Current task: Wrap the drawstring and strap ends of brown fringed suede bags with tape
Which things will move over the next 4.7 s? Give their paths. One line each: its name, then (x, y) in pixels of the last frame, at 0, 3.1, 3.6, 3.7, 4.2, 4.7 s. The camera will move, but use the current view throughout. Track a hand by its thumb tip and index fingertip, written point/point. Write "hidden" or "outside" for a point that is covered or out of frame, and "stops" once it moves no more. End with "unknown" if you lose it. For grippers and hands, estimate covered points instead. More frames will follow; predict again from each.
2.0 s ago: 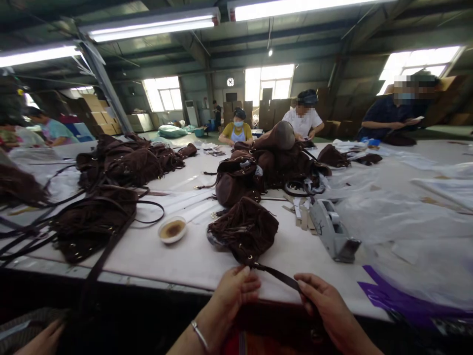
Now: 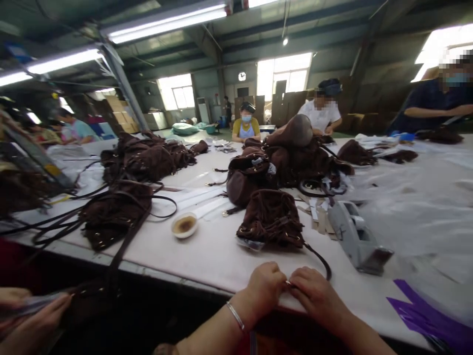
translucent white wrapping sheet: hidden hidden outside outside (329, 273) (257, 289)

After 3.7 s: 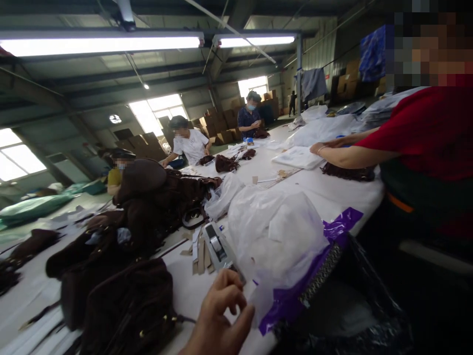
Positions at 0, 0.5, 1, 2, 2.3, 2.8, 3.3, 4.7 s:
brown fringed suede bag with strap: hidden (109, 342) outside outside outside outside outside outside
translucent white wrapping sheet: (259, 300) outside outside outside outside outside outside outside
left hand: (248, 303)/(243, 318) outside outside outside outside outside outside outside

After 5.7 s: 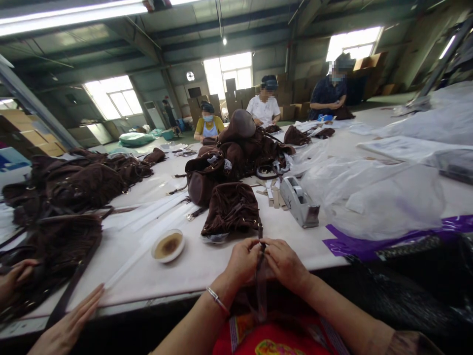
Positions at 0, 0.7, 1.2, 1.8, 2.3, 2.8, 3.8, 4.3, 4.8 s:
translucent white wrapping sheet: (262, 284) (258, 272) (264, 263) (270, 261) (268, 267) (266, 267) (252, 253) (257, 250) (254, 269)
left hand: (259, 246)/(265, 242) (259, 242)/(265, 244) (261, 223)/(265, 224) (271, 236)/(274, 240) (273, 245)/(267, 240) (269, 246)/(267, 242) (260, 244)/(262, 248) (258, 257)/(259, 259) (246, 265)/(245, 268)
right hand: (269, 252)/(263, 255) (271, 240)/(269, 243) (270, 222)/(268, 224) (270, 213)/(270, 217) (263, 213)/(265, 216) (264, 217)/(268, 220) (261, 206)/(265, 211) (261, 246)/(262, 246) (261, 265)/(262, 262)

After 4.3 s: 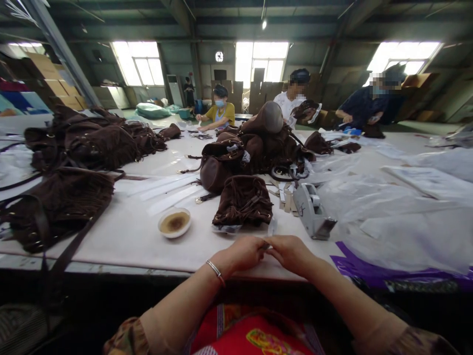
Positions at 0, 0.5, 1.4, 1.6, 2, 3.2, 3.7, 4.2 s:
brown fringed suede bag with strap: (243, 202) (245, 205) (248, 205) (248, 204) (246, 205) (252, 207) stops
translucent white wrapping sheet: (265, 248) (258, 266) (263, 258) (262, 262) (253, 258) (261, 249) (257, 249) (257, 256)
left hand: (265, 256)/(265, 257) (250, 260)/(249, 263) (255, 253)/(253, 256) (255, 253)/(252, 258) (245, 253)/(247, 250) (260, 249)/(257, 253) (253, 260)/(250, 264) (258, 267)/(258, 260)
right hand: (269, 246)/(269, 245) (265, 264)/(267, 261) (267, 252)/(262, 254) (262, 248)/(263, 251) (257, 250)/(260, 255) (271, 251)/(270, 251) (262, 260)/(263, 258) (258, 264)/(260, 261)

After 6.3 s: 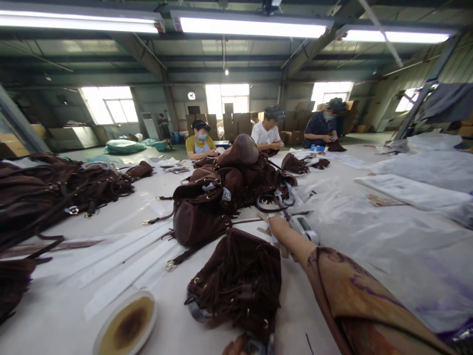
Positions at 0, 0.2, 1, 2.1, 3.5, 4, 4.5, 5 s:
brown fringed suede bag with strap: hidden hidden (236, 279) (243, 281) (247, 285) (247, 286) (240, 284) (239, 289)
translucent white wrapping sheet: hidden hidden (260, 351) (263, 353) (266, 353) outside outside outside
small cardboard paper strip: (268, 220) (268, 220) (289, 269) (293, 280) outside outside outside outside
right hand: (273, 223)/(270, 224) (273, 223)/(271, 224) (300, 280)/(295, 287) (304, 294)/(305, 303) outside outside outside outside

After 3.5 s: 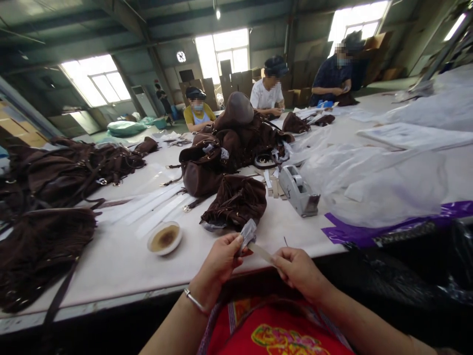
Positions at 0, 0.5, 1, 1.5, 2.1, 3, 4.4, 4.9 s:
translucent white wrapping sheet: (248, 235) (252, 238) (248, 241) (241, 249) (240, 248) (240, 248) (244, 247) (249, 243)
small cardboard paper strip: (262, 253) (257, 253) (260, 257) (244, 251) (242, 247) (238, 247) (241, 251) (244, 248)
left hand: (247, 235)/(247, 240) (253, 242)/(250, 245) (246, 248)/(245, 256) (246, 256)/(248, 262) (244, 251)/(246, 261) (244, 250)/(242, 264) (246, 250)/(246, 265) (247, 249)/(246, 261)
right hand: (270, 256)/(277, 268) (257, 248)/(259, 258) (258, 266)/(252, 254) (245, 247)/(247, 255) (242, 241)/(240, 246) (241, 249)/(246, 253) (250, 258)/(243, 252) (287, 221)/(281, 213)

